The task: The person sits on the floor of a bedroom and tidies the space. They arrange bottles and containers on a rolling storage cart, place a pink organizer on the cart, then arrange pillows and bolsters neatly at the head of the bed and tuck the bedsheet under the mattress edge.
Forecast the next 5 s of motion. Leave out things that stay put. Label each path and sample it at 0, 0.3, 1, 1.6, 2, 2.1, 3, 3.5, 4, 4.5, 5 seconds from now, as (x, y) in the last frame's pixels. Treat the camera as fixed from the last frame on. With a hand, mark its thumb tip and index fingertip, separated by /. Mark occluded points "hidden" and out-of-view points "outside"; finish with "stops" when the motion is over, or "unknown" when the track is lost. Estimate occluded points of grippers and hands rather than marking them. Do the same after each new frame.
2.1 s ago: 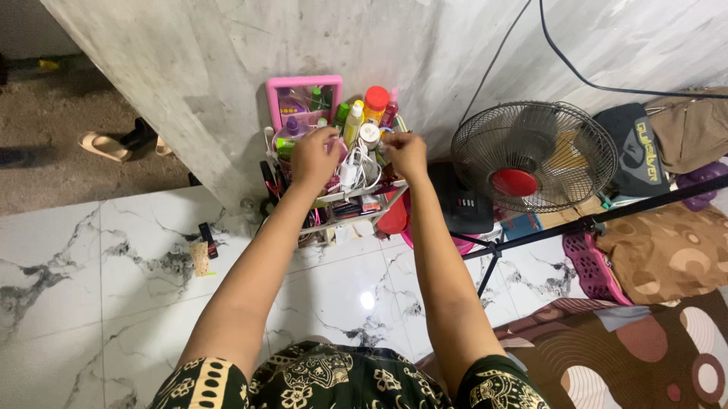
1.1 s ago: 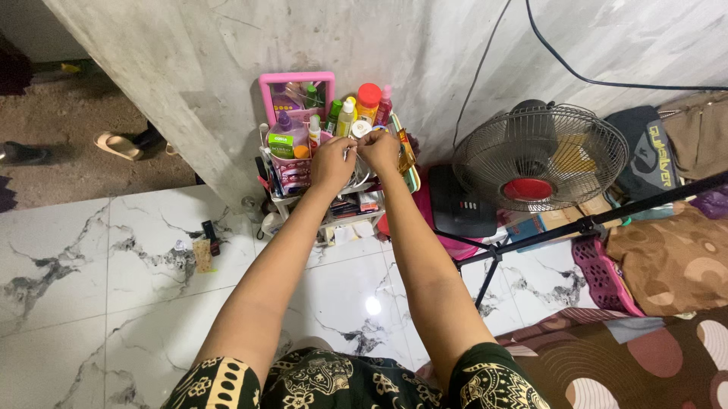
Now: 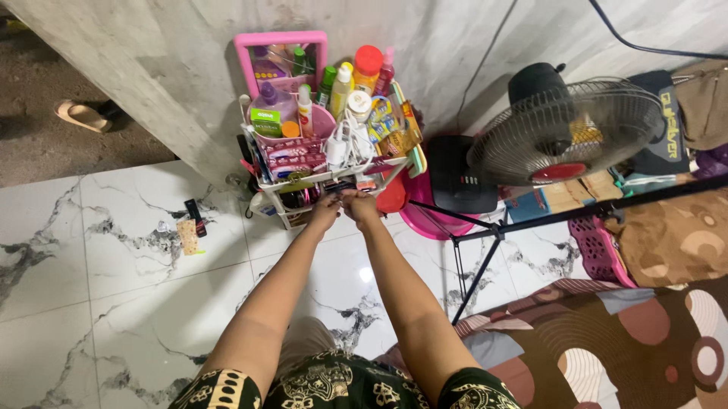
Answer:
left hand: (341, 201)/(339, 192) (316, 188)/(313, 188) (310, 198)/(308, 191) (383, 225)/(388, 195) (428, 266)/(438, 236) (447, 285)/(458, 254) outside outside outside outside outside
right hand: (342, 195)/(341, 192) (317, 186)/(320, 184) (316, 190)/(317, 189) (391, 224)/(414, 217) (444, 278)/(473, 278) (460, 297)/(489, 298) outside outside outside outside outside

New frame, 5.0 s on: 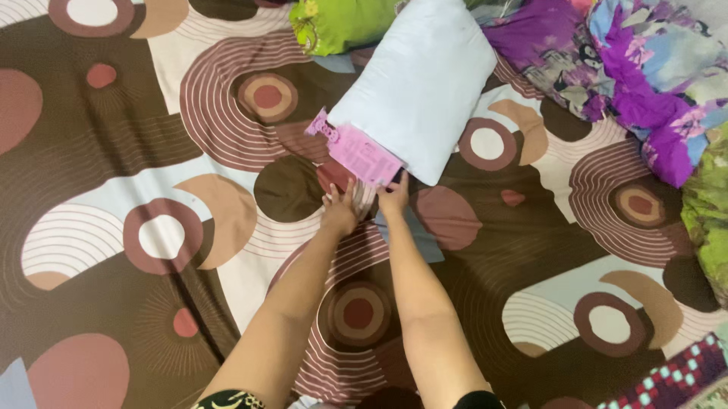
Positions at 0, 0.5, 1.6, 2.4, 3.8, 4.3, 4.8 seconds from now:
pink plastic organizer pack: (363, 157) (309, 236) outside outside outside outside outside
left hand: (364, 206)/(351, 179) (314, 212)/(315, 212) outside outside outside outside outside
right hand: (376, 188)/(392, 174) (342, 252)/(337, 237) outside outside outside outside outside

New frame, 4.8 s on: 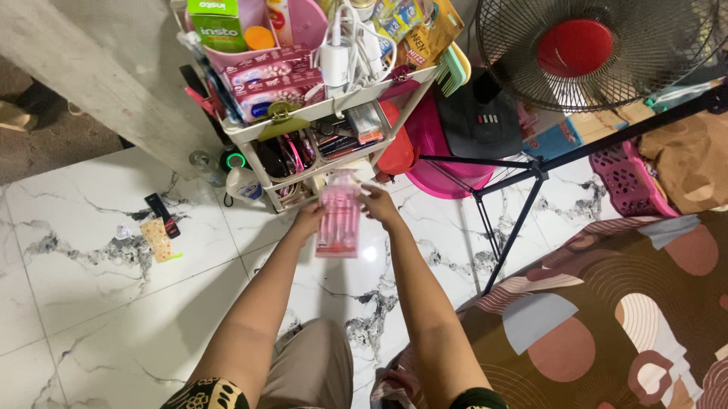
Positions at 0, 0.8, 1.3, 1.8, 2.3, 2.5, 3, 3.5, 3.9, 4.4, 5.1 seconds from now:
brown patterned bedsheet: (614, 324) (614, 324) (614, 324) (614, 324) (614, 324) (614, 324) (614, 324) (614, 324) (614, 324) outside outside
left hand: (329, 206)/(331, 205) (318, 185)/(304, 179) (323, 196)/(309, 186) (335, 209)/(310, 192) (406, 247)/(387, 219) (438, 265)/(426, 233) (513, 352)/(521, 317) (478, 403)/(485, 373) (454, 368)/(466, 342) (412, 307)/(396, 308) (388, 299)/(380, 308)
right hand: (360, 196)/(361, 188) (341, 175)/(335, 179) (335, 178)/(329, 180) (342, 205)/(344, 198) (418, 243)/(417, 237) (461, 260)/(461, 256) (537, 364)/(561, 362) outside outside outside (423, 381)/(424, 379)

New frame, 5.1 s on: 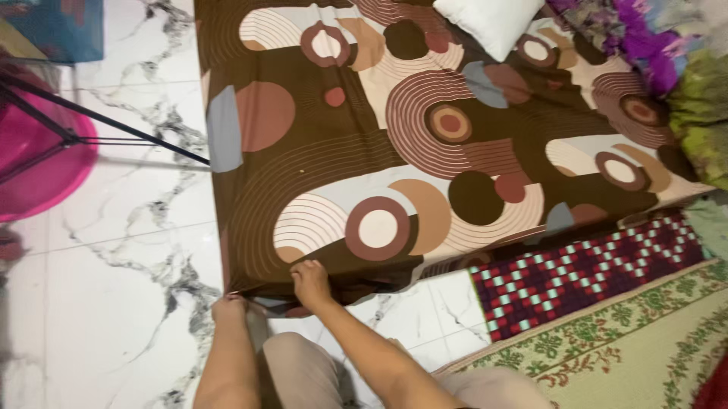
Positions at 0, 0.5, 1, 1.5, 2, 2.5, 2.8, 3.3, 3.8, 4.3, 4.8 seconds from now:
brown patterned bedsheet: (421, 102) (377, 106) stops
left hand: (221, 284)/(234, 290) (345, 220)/(325, 202) (427, 203)/(423, 178) (489, 172)/(487, 144) (574, 133)/(568, 105) (587, 100)/(581, 72) (593, 69)/(587, 40) (599, 23)/outside outside outside outside
right hand: (298, 272)/(296, 271) (371, 235)/(377, 219) (445, 203)/(455, 186) (523, 181)/(537, 166) (588, 145)/(602, 129) (609, 109)/(623, 96) (612, 78)/(626, 63) (622, 39)/(635, 28) (643, 1)/outside outside outside

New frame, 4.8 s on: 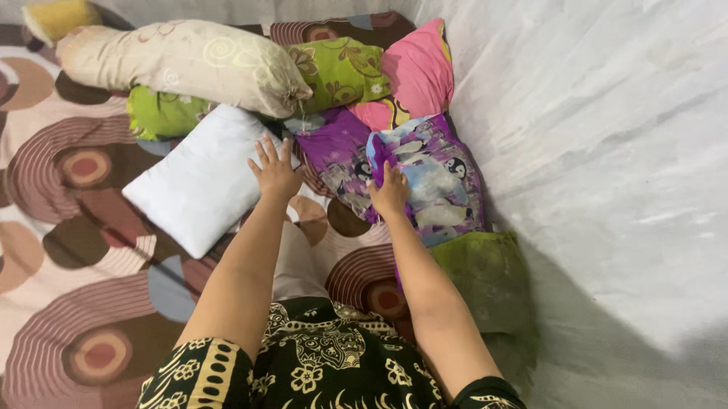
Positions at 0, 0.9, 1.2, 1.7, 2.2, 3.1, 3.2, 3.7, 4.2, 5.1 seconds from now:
pink butterfly pillow: (414, 77) (414, 77) (414, 77) (425, 108) (429, 88) (406, 74) (407, 81) (408, 89) (408, 63) (408, 63)
cream floral bolster: (188, 64) (200, 42) (281, 56) (281, 56) (281, 56) (281, 56) (281, 56) (281, 56) (281, 56) (189, 22)
left hand: (305, 168)/(285, 138) (305, 107)/(301, 87) (322, 112)/(316, 86) (385, 113)/(384, 94) (400, 94)/(403, 125) (404, 99)/(392, 98) (407, 122)/(391, 126) (404, 138)/(404, 148) (389, 77)/(381, 82) (180, 78)/(171, 102)
right hand: (368, 184)/(388, 161) (351, 133)/(368, 115) (367, 128)/(383, 109) (440, 110)/(459, 96) (448, 73)/(448, 70) (423, 134)/(422, 136) (445, 131)/(446, 130) (461, 130)/(458, 133) (405, 91)/(419, 85) (293, 51)/(303, 49)

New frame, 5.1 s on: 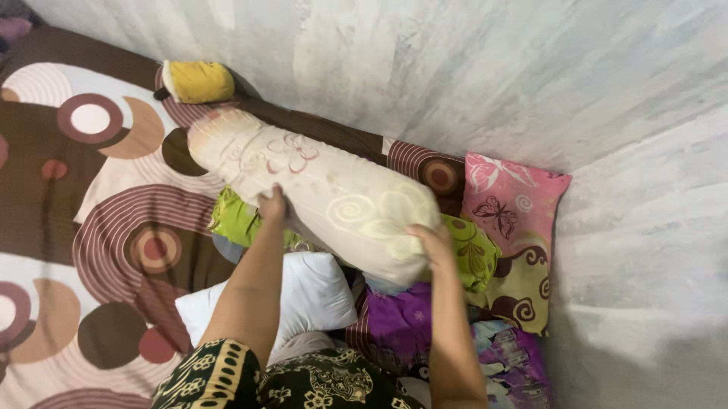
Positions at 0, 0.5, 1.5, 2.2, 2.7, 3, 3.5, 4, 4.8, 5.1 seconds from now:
cream floral bolster: (316, 193) (372, 203) (367, 114) (361, 125) (364, 138) stops
green floral bolster: (290, 236) (290, 236) (290, 236) (347, 193) (356, 209) (358, 226) (361, 214) (368, 100) (366, 123) (366, 124)
left hand: (278, 181)/(259, 193) (296, 165)/(267, 183) (287, 138)/(265, 139) (275, 146)/(265, 135) (240, 130)/(230, 128) (248, 206)/(208, 215) (279, 199)/(268, 209) (265, 93)/(266, 104) (330, 154)/(314, 119) (339, 221)/(325, 203)
right hand: (409, 230)/(418, 217) (491, 263)/(508, 271) (487, 192)/(487, 200) (404, 250)/(439, 243) (400, 249)/(434, 242) (413, 258)/(450, 272) (429, 247)/(425, 249) (469, 161)/(464, 158) (416, 176)/(436, 155) (394, 251)/(404, 250)

